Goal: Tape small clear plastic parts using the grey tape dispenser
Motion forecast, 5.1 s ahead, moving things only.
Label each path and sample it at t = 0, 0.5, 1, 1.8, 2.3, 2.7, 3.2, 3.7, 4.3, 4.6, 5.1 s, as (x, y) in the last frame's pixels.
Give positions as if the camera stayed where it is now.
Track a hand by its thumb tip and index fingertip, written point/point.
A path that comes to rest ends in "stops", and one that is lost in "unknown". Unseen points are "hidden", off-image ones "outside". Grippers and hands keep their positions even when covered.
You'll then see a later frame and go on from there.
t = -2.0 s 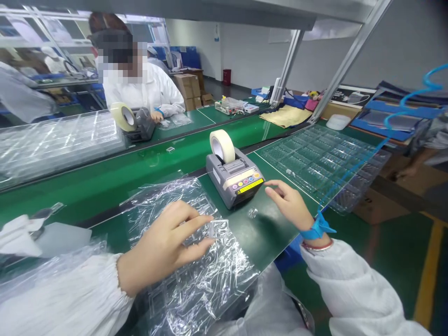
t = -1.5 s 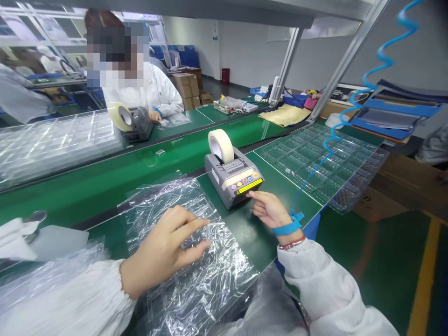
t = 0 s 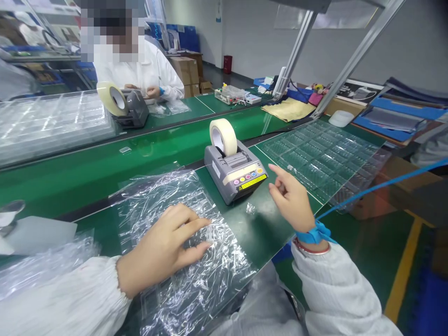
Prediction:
left hand: (206, 241)/(211, 223) (207, 241)/(213, 224) (203, 241)/(210, 225) (204, 246)/(209, 227) (205, 243)/(209, 228) (204, 241)/(209, 226) (205, 241)/(210, 224) (206, 244)/(211, 227) (205, 249)/(209, 227) stops
right hand: (275, 186)/(269, 167) (272, 192)/(258, 172) (252, 192)/(248, 191) (256, 210)/(250, 213) (254, 196)/(261, 203) (266, 194)/(258, 173) (268, 187)/(257, 179) (256, 191)/(250, 191) (255, 213)/(250, 216) (253, 208)/(247, 209) (259, 197)/(260, 176)

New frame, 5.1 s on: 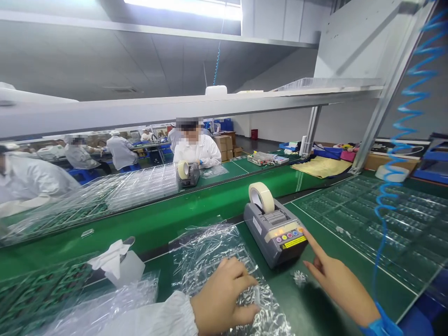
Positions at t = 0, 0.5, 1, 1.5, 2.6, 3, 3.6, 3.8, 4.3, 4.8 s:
small clear plastic part: (262, 294) (262, 292) (262, 292) (265, 293) (263, 277) (262, 277) (261, 280) (261, 281) (261, 283) (262, 290)
left hand: (257, 315)/(259, 286) (253, 302)/(258, 285) (252, 299)/(257, 283) (256, 305)/(258, 286) (257, 289)/(254, 272) (257, 290)/(253, 273) (257, 289)/(253, 272) (256, 289)/(254, 273) (255, 289)/(253, 273) (259, 300)/(258, 281)
right hand: (308, 260)/(305, 235) (314, 257)/(305, 229) (328, 258)/(305, 230) (308, 264)/(304, 253) (275, 281)/(276, 296) (271, 282)/(272, 296) (270, 281)/(278, 304) (269, 282)/(277, 303) (272, 297)/(267, 279) (271, 300)/(262, 284)

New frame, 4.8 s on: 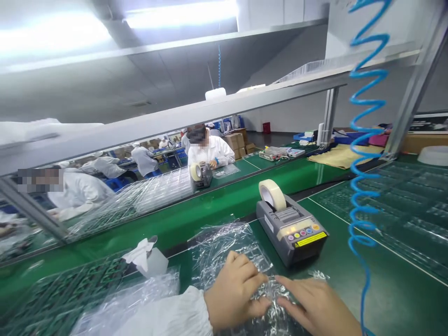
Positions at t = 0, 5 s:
small clear plastic part: (274, 288) (125, 245)
left hand: (271, 297)/(268, 279) outside/(267, 301)

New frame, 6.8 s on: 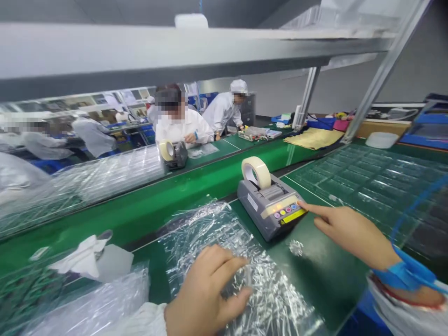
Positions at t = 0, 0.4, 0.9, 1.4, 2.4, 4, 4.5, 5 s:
small clear plastic part: (253, 274) (251, 261) (261, 276) (255, 276) (250, 277) (263, 257) (210, 248) (146, 237)
left hand: (246, 287)/(249, 266) (242, 276)/(245, 257) (245, 283)/(248, 264) (247, 281)/(245, 258) (245, 280)/(243, 259) (252, 262)/(246, 248) unknown
right hand: (317, 216)/(300, 203) (308, 211)/(298, 208) (302, 229)/(294, 225) (304, 235)/(309, 245) (260, 265)/(267, 281) (262, 264)/(256, 240) (263, 305)/(253, 296) (242, 294)/(242, 308)

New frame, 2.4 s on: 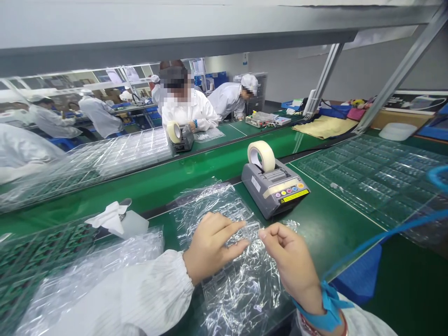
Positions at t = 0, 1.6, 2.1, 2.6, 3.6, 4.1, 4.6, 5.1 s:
small clear plastic part: (252, 231) (264, 219) (221, 207) (171, 193) (171, 193) (171, 193) hidden hidden
small clear plastic part: hidden hidden hidden hidden (280, 240) (271, 244) (261, 233) (260, 227)
left hand: (246, 241)/(245, 225) (253, 230)/(248, 220) unknown
right hand: (260, 230)/(264, 244) (261, 231)/(257, 214) (259, 264)/(251, 257) (241, 256)/(240, 266) (290, 250)/(283, 249) (282, 251)/(277, 255) (322, 208)/(302, 186) (302, 204)/(300, 211)

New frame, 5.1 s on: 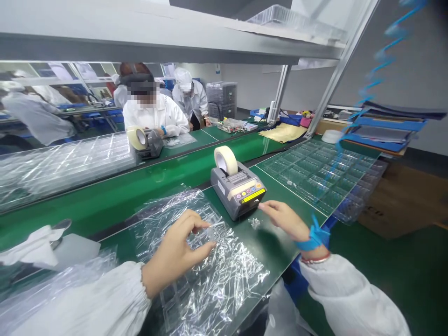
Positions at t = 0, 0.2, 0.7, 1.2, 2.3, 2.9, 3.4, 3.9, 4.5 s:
small clear plastic part: (218, 232) (217, 234) (218, 236) (216, 237) (218, 239) (218, 239) (218, 240) (219, 242) (220, 245)
left hand: (209, 239)/(208, 231) (209, 241)/(207, 232) (209, 242)/(206, 235) (208, 242)/(206, 236) (210, 245)/(209, 237) (211, 245)/(209, 237) (211, 246)/(209, 239) (211, 248)/(210, 242) (211, 251)/(212, 243)
right hand: (259, 204)/(259, 210) (255, 201)/(255, 210) (260, 222)/(263, 219) (269, 203)/(257, 187) (267, 205)/(255, 189) (255, 208)/(252, 205) (258, 207)/(249, 207) (258, 210)/(251, 207) (254, 206)/(251, 207)

